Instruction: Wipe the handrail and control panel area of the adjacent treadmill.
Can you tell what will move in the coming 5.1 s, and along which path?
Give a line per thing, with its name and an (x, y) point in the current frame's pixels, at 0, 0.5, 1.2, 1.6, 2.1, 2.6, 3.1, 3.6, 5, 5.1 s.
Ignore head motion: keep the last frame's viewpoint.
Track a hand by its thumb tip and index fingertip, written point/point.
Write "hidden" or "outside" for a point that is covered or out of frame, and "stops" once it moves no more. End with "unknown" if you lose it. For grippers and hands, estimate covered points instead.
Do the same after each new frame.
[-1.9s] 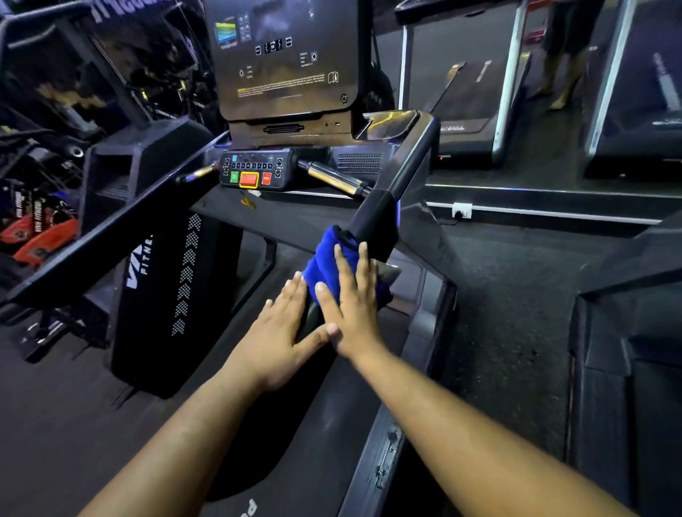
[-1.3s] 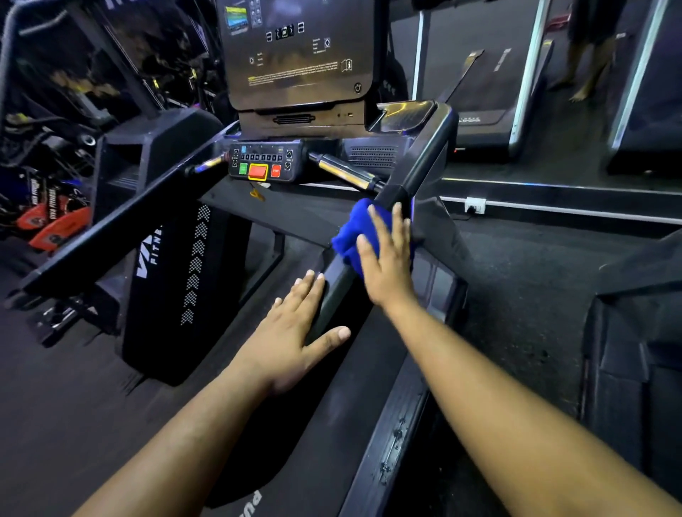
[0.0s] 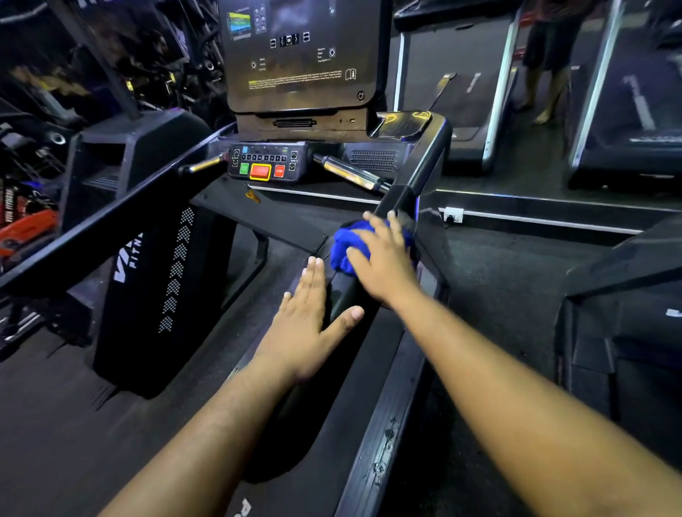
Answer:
blue cleaning cloth: (357, 245) (294, 353) outside outside outside outside outside outside outside outside
left hand: (357, 315)/(315, 263) (277, 412)/(248, 348) outside outside outside outside outside outside outside outside
right hand: (351, 255)/(349, 238) (285, 366)/(292, 328) outside/(282, 511) outside unknown

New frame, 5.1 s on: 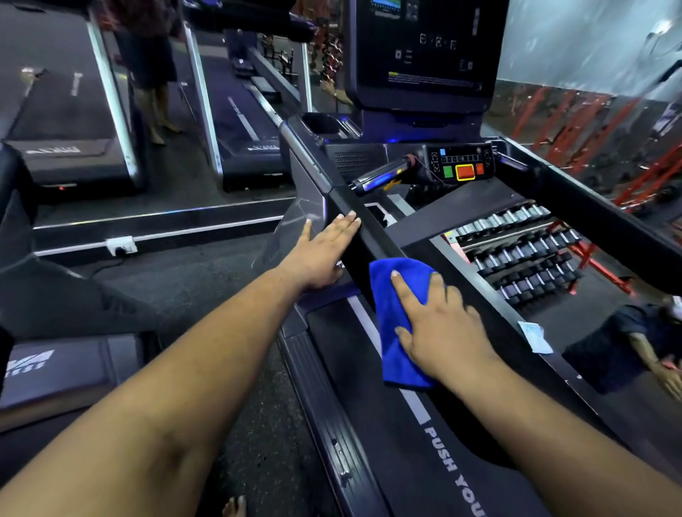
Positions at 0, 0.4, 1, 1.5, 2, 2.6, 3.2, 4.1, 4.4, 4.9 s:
blue cleaning cloth: (403, 318) (368, 275) (349, 255) (365, 266) (419, 339) (464, 396) (359, 247) (326, 210) (305, 170) (309, 145)
left hand: (336, 271)/(354, 220) (312, 245)/(326, 198) (312, 245)/(325, 197) (336, 255)/(359, 210) (348, 272)/(376, 222) (375, 320)/(414, 270) (325, 242)/(339, 190) (284, 202)/(298, 157) (284, 173)/(292, 142) (292, 131)/(293, 113)
right hand: (400, 322)/(401, 266) (367, 300)/(361, 251) (347, 275)/(339, 236) (349, 281)/(345, 241) (407, 360)/(411, 292) (455, 420)/(463, 348) (347, 247)/(357, 198) (315, 216)/(323, 165) (291, 169)/(310, 134) (305, 126)/(323, 116)

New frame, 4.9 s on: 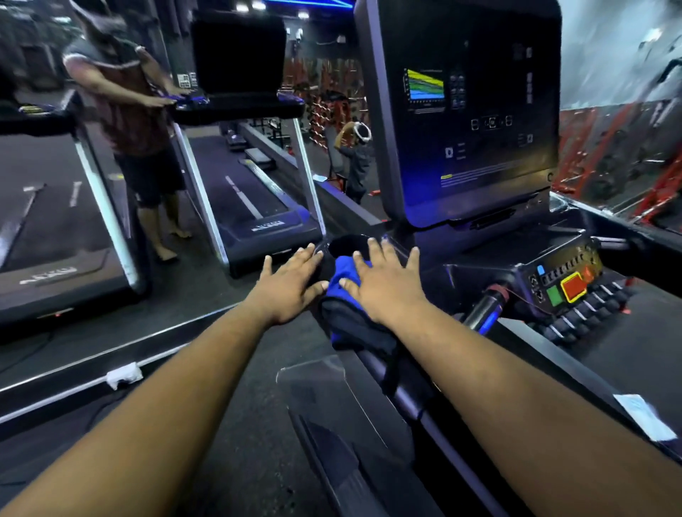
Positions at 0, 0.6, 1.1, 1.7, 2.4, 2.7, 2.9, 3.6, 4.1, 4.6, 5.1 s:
blue cleaning cloth: (352, 298) (344, 274) (353, 280) (341, 271) (328, 270) (370, 261) (330, 247) (318, 266) (333, 284) (363, 328) (447, 324)
left hand: (325, 282)/(319, 251) (322, 256)/(335, 228) (320, 253)/(339, 230) (330, 235)/(366, 217) (323, 199)/(372, 216) (328, 197)/(375, 214) (330, 189)/(374, 214) (326, 198)/(374, 213) (307, 227)/(360, 218) (302, 271)/(367, 246) (353, 313)/(409, 282)
right hand: (344, 278)/(363, 251) (324, 266)/(354, 252) (331, 271)/(361, 249) (324, 255)/(380, 245) (320, 256)/(358, 258) (368, 238)/(409, 248) (328, 227)/(366, 229) (306, 259)/(347, 256) (320, 274)/(364, 276) (352, 311)/(403, 319) (429, 309)/(481, 306)

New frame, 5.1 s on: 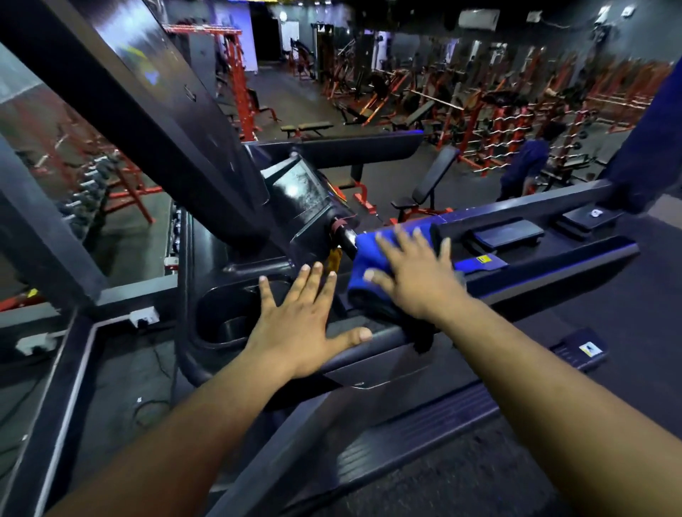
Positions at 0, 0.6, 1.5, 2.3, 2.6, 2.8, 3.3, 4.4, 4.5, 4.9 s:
blue cleaning cloth: (386, 264) (363, 260) (354, 252) (310, 276) (369, 317) (357, 320) (404, 312) (548, 271) (549, 266) (518, 297)
left hand: (368, 331)/(332, 271) (362, 318)/(320, 265) (362, 315)/(320, 264) (319, 285)/(288, 236) (352, 327)/(327, 257) (349, 327)/(330, 259) (371, 345)/(348, 271) (520, 318)/(484, 257) (520, 319)/(488, 258) (518, 313)/(488, 264)
right hand: (371, 269)/(381, 235) (369, 290)/(351, 248) (362, 277)/(341, 249) (297, 308)/(297, 281) (366, 326)/(370, 305) (351, 347)/(356, 321) (366, 336)/(380, 295) (530, 260)/(538, 246) (536, 259)/(543, 246) (500, 303)/(516, 284)

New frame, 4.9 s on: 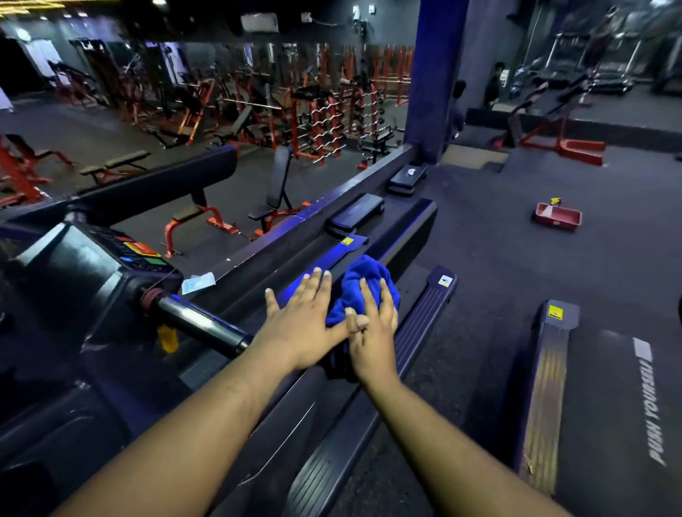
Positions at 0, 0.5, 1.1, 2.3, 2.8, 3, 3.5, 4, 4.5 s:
blue cleaning cloth: (362, 293) (438, 263) (519, 214) (423, 161) (362, 161) (338, 165) (352, 166) (418, 217) (374, 258)
left hand: (363, 317)/(326, 272) (448, 241)/(427, 251) (518, 195)/(522, 192) (415, 153)/(413, 157) (356, 160)/(348, 161) (333, 164)/(328, 168) (351, 157)/(350, 161) (434, 194)/(425, 207) (388, 220)/(394, 255)
right hand: (349, 308)/(358, 281) (433, 268)/(436, 234) (545, 190)/(546, 199) (425, 145)/(424, 142) (358, 148)/(353, 147) (329, 155)/(328, 152) (332, 152)/(323, 183) (410, 211)/(386, 233) (361, 240)/(365, 279)

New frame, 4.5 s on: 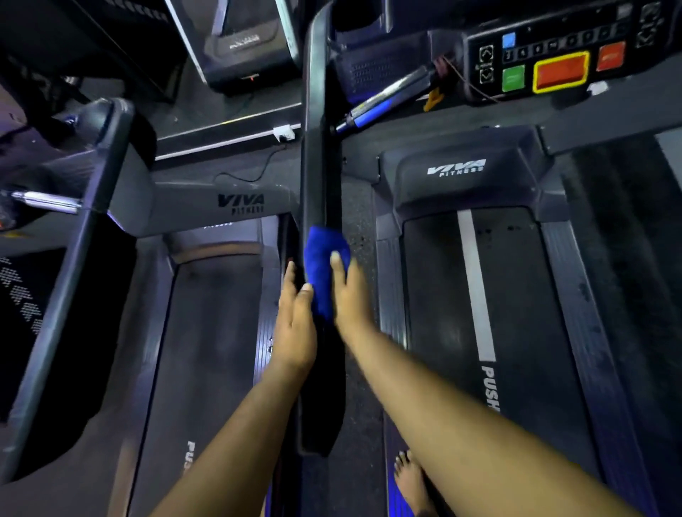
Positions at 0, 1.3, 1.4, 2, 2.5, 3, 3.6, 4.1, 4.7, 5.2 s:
blue cleaning cloth: (324, 267) (327, 170) (340, 165) (335, 222) (308, 238) (305, 288) (341, 447) (423, 344) (440, 185) (487, 99)
left hand: (309, 286)/(294, 265) (333, 234)/(299, 213) (334, 234)/(301, 212) (312, 233)/(281, 218) (287, 256)/(261, 248) (285, 360)/(266, 344) (337, 486)/(313, 428) (401, 356)/(394, 345) (401, 163)/(403, 150) (471, 68)/(475, 70)
right hand: (331, 249)/(331, 257) (324, 164)/(337, 163) (327, 165)/(343, 171) (320, 229)/(330, 222) (300, 228)/(295, 200) (297, 286)/(293, 259) (337, 431)/(336, 397) (447, 305)/(472, 251) (451, 147)/(467, 114) (527, 33)/(530, 41)

